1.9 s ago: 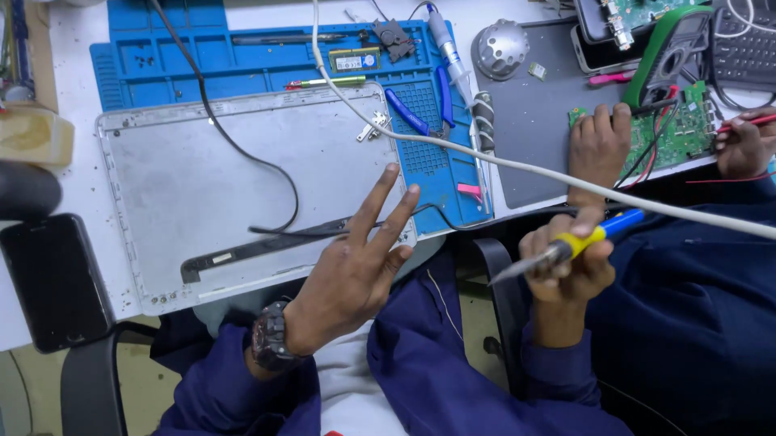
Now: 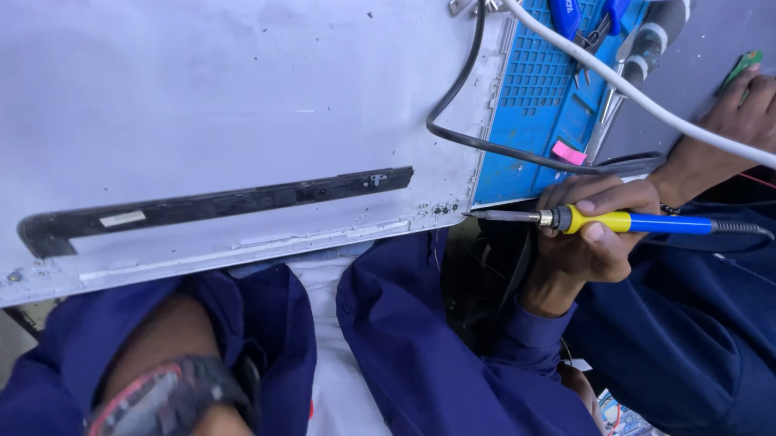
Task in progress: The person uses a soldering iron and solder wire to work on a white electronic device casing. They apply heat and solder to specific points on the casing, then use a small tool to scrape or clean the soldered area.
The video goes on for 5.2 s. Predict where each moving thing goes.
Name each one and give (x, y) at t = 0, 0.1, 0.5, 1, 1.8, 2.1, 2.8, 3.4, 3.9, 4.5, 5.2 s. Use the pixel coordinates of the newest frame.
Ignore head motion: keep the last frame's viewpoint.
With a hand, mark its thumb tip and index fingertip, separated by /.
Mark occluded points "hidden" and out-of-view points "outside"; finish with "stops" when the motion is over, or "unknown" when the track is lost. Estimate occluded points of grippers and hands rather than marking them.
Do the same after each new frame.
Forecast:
yellow and blue soldering iron: (606, 222) (602, 221) (594, 224) stops

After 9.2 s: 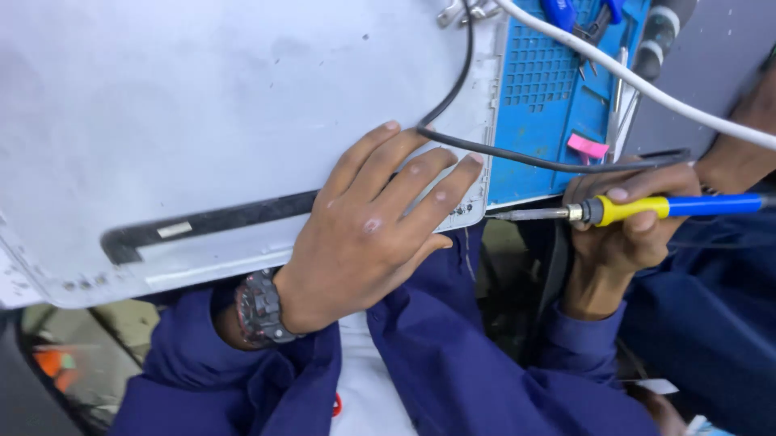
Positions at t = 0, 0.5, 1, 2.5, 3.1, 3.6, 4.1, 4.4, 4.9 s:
yellow and blue soldering iron: (637, 210) (619, 196) (611, 195) (610, 209) stops
left hand: (454, 236)/(475, 161) (493, 236)/(480, 159) (493, 238)/(481, 157) (484, 238)/(477, 150) stops
right hand: (636, 218)/(620, 197) (613, 204)/(593, 182) (614, 205)/(597, 182) (584, 197)/(584, 195) stops

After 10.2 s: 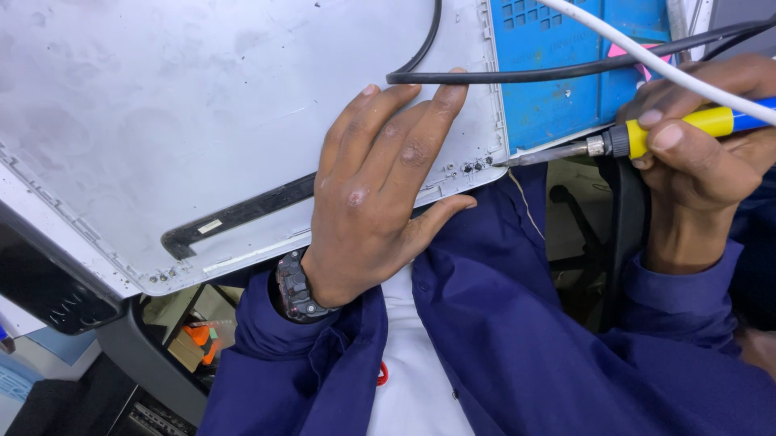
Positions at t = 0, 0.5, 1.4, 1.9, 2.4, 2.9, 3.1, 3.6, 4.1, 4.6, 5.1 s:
yellow and blue soldering iron: (687, 128) (689, 126) (685, 126) (686, 126) (688, 127) (691, 124) (697, 128) (669, 223) (664, 229) (701, 162) (677, 167)
left hand: (485, 200)/(448, 94) (486, 200)/(450, 95) (486, 199)/(449, 95) (486, 198)/(448, 95) (486, 199)/(449, 95) (486, 199)/(449, 95) (487, 199)/(448, 94) (484, 196)/(446, 94) (486, 198)/(447, 92) (482, 196)/(442, 93) (469, 206)/(443, 92)
right hand: (655, 128)/(650, 120) (655, 124)/(655, 112) (654, 124)/(656, 110) (656, 122)/(662, 107) (655, 123)/(651, 113) (657, 117)/(665, 107) (669, 123)/(672, 111) (648, 209)/(647, 209) (636, 218)/(636, 213) (668, 162)/(671, 145) (640, 175)/(644, 156)

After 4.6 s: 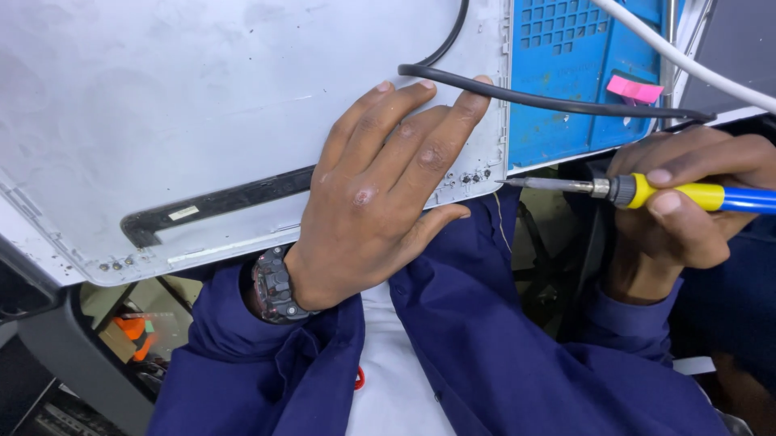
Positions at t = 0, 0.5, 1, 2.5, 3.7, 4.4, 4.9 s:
yellow and blue soldering iron: (683, 195) (661, 197) (651, 197) (642, 181) (635, 184) (633, 183) (627, 184)
left hand: (488, 206)/(472, 98) (467, 214)/(472, 97) (463, 218)/(470, 99) (433, 142)/(460, 96) (429, 145)/(458, 99) (433, 141)/(456, 99) (435, 142)/(457, 99)
right hand: (654, 191)/(658, 176) (627, 201)/(632, 184) (618, 204)/(630, 189) (646, 167)/(625, 167) (634, 171)/(613, 168) (635, 171)/(616, 168) (643, 178)/(613, 167)

